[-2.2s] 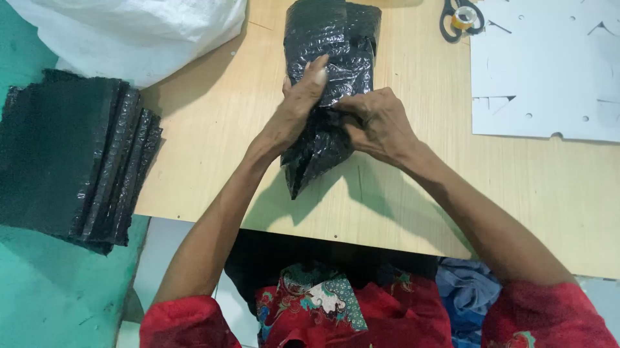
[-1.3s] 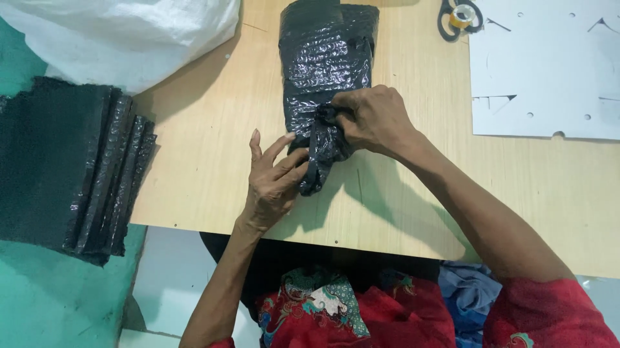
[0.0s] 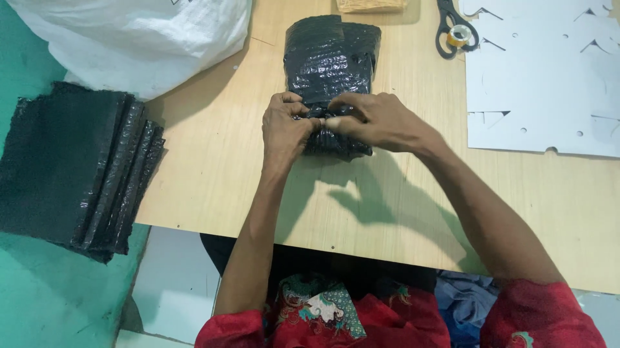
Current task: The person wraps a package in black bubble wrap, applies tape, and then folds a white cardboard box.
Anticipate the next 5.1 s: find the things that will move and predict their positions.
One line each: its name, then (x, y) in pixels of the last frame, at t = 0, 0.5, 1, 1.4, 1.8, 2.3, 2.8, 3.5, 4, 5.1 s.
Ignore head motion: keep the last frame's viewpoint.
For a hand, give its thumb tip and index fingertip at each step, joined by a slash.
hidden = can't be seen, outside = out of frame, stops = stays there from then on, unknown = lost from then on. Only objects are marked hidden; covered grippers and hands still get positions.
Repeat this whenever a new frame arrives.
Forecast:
package in black bubble wrap: (330, 92) (331, 91) (360, 95) (354, 105) (344, 114) (340, 117) (334, 120) (326, 117) stops
left hand: (321, 124)/(313, 117) (326, 113)/(291, 98) (315, 91)/(304, 78) (316, 76)/(317, 67) (336, 91)/(318, 74) (348, 92)/(318, 79) (353, 108)/(319, 80) (360, 114)/(366, 104) (358, 124)/(370, 118) (358, 124)/(349, 119)
right hand: (328, 118)/(328, 107) (335, 119)/(334, 108) (353, 150)/(332, 120) (313, 137)/(307, 126) (344, 142)/(329, 129) (369, 132)/(357, 123) (362, 182)/(359, 134) (379, 120)/(372, 107) (360, 110)/(374, 101) (393, 127)/(380, 102)

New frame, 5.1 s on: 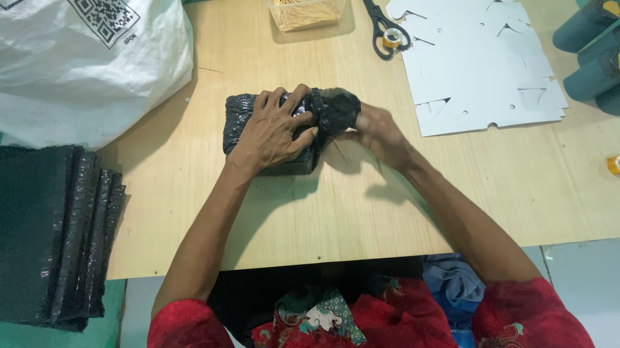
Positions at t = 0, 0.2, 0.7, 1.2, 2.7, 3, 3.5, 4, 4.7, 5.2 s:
package in black bubble wrap: (281, 130) (281, 128) (276, 131) (273, 133) (264, 143) (264, 143) (269, 142) (267, 142) (277, 139) (277, 138)
left hand: (315, 130)/(306, 127) (316, 130)/(305, 127) (312, 129)/(303, 126) (309, 127)/(307, 127) (215, 70)/(238, 50) (210, 72)/(228, 53) (216, 80)/(221, 64) (202, 75)/(211, 64) (263, 118)/(272, 102) (302, 138)/(284, 107)
right hand: (347, 127)/(331, 106) (331, 129)/(331, 99) (323, 117)/(323, 98) (314, 121)/(315, 106) (281, 127)/(251, 126) (280, 136)/(256, 134) (284, 122)/(240, 126) (278, 126)/(247, 135) (287, 136)/(277, 109) (297, 133)/(301, 126)

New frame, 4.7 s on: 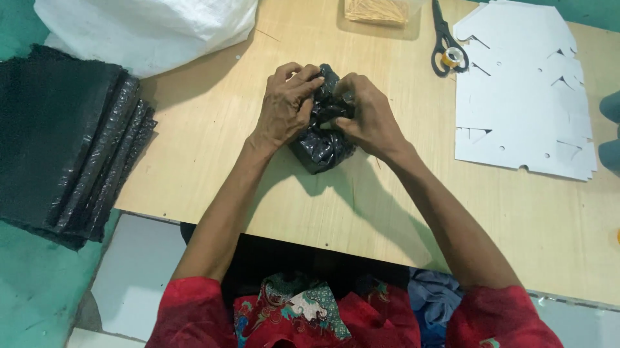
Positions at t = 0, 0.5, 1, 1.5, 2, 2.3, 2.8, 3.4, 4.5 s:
left hand: (310, 96)/(324, 83) (347, 125)/(336, 91) (338, 112)/(344, 103) (338, 116)/(341, 112) (335, 115)/(333, 112) (336, 110)/(333, 113) (333, 106)/(330, 108) (333, 103)/(331, 105) (321, 105)/(324, 100)
right hand: (333, 120)/(333, 91) (340, 120)/(346, 114) (352, 131)/(345, 119) (343, 117)/(337, 112) (335, 117)/(344, 99) (337, 113)/(354, 83) (336, 100)/(332, 92) (335, 113)/(328, 101) (330, 109)/(324, 102)

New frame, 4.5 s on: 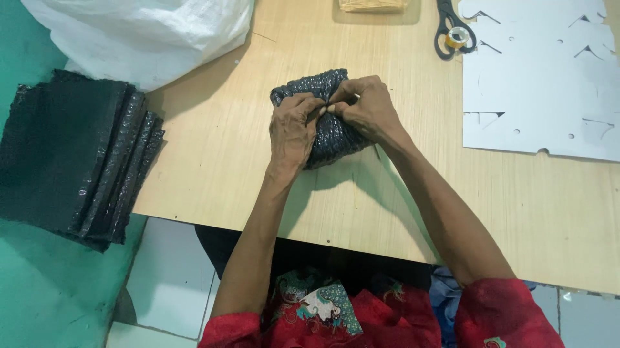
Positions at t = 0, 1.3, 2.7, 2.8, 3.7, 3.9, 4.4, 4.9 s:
small yellow tape roll: (456, 39) hidden (331, 94) (331, 91) (335, 95) (335, 95) (334, 93) (334, 85)
left hand: (322, 105)/(325, 100) (319, 108)/(331, 101) (319, 107)/(325, 85) (321, 105)/(329, 86) (317, 113)/(330, 98) (314, 123)/(330, 94) (323, 102)/(332, 104) (324, 102)/(322, 91)
right hand: (330, 108)/(324, 102) (447, 56)/(436, 32) (328, 85)/(327, 78) (330, 79)/(327, 74) (341, 63)/(349, 72) (351, 56)/(356, 65) (376, 86)/(373, 85) (339, 90)/(343, 74)

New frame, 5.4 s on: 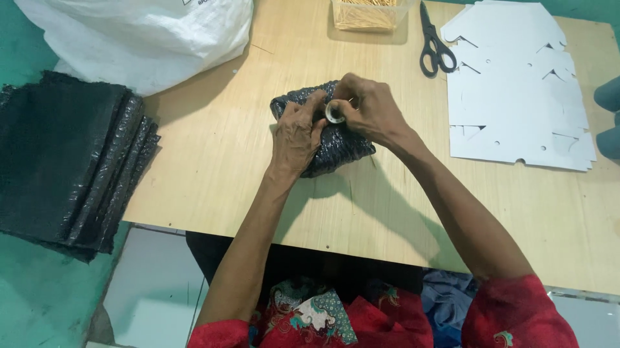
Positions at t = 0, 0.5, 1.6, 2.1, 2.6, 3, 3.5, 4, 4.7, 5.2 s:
small yellow tape roll: (336, 111) (343, 120) (345, 110) (335, 97) (334, 105) (333, 112) hidden hidden (345, 120) hidden
left hand: (321, 121)/(322, 95) (323, 116)/(325, 115) (324, 118)/(312, 97) (321, 121)/(313, 100) (322, 125)/(321, 88) (325, 120)/(327, 104) (314, 119)/(325, 101) (318, 119)/(325, 101) (323, 118)/(329, 111) (325, 118)/(327, 122)
right hand: (337, 103)/(331, 95) (344, 111)/(338, 106) (336, 93)/(335, 102) (326, 95)/(318, 95) (330, 111)/(322, 100) (339, 109)/(332, 100) (339, 107)/(325, 96) (333, 117)/(327, 124) (340, 120)/(339, 117) (324, 129)/(338, 134)

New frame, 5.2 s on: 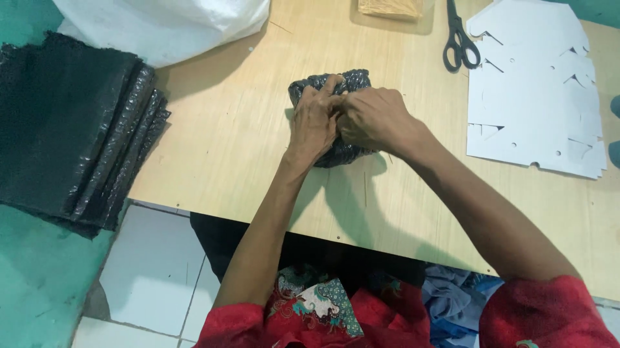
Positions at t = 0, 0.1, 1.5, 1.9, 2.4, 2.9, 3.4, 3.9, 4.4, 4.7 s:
package in black bubble wrap: (337, 117) (341, 119) (343, 117) (342, 117) (339, 116) (347, 116) (355, 112) (340, 105) (336, 93) (336, 93)
small yellow tape roll: hidden hidden hidden hidden hidden (367, 156) (372, 157) (345, 153) (307, 129) (303, 127)
black scissors: (456, 34) (456, 34) (456, 34) (456, 34) (456, 34) (456, 34) (456, 34) (455, 38) (459, 68) (471, 73)
left hand: (345, 105)/(347, 108) (343, 102)/(349, 106) (349, 106)/(343, 104) (349, 106)/(345, 82) (347, 106)/(342, 79) (353, 99)/(344, 87) (328, 137)/(298, 110) (314, 147)/(290, 116) (287, 125)/(270, 102) (311, 134)/(297, 122)
right hand: (342, 115)/(356, 122) (342, 117)/(357, 121) (356, 156)/(355, 125) (364, 161)/(355, 128) (361, 159)/(354, 124) (366, 166)/(371, 123) (440, 95)/(440, 104) (456, 63)/(462, 68) (466, 94)/(473, 94) (465, 109)/(460, 108)

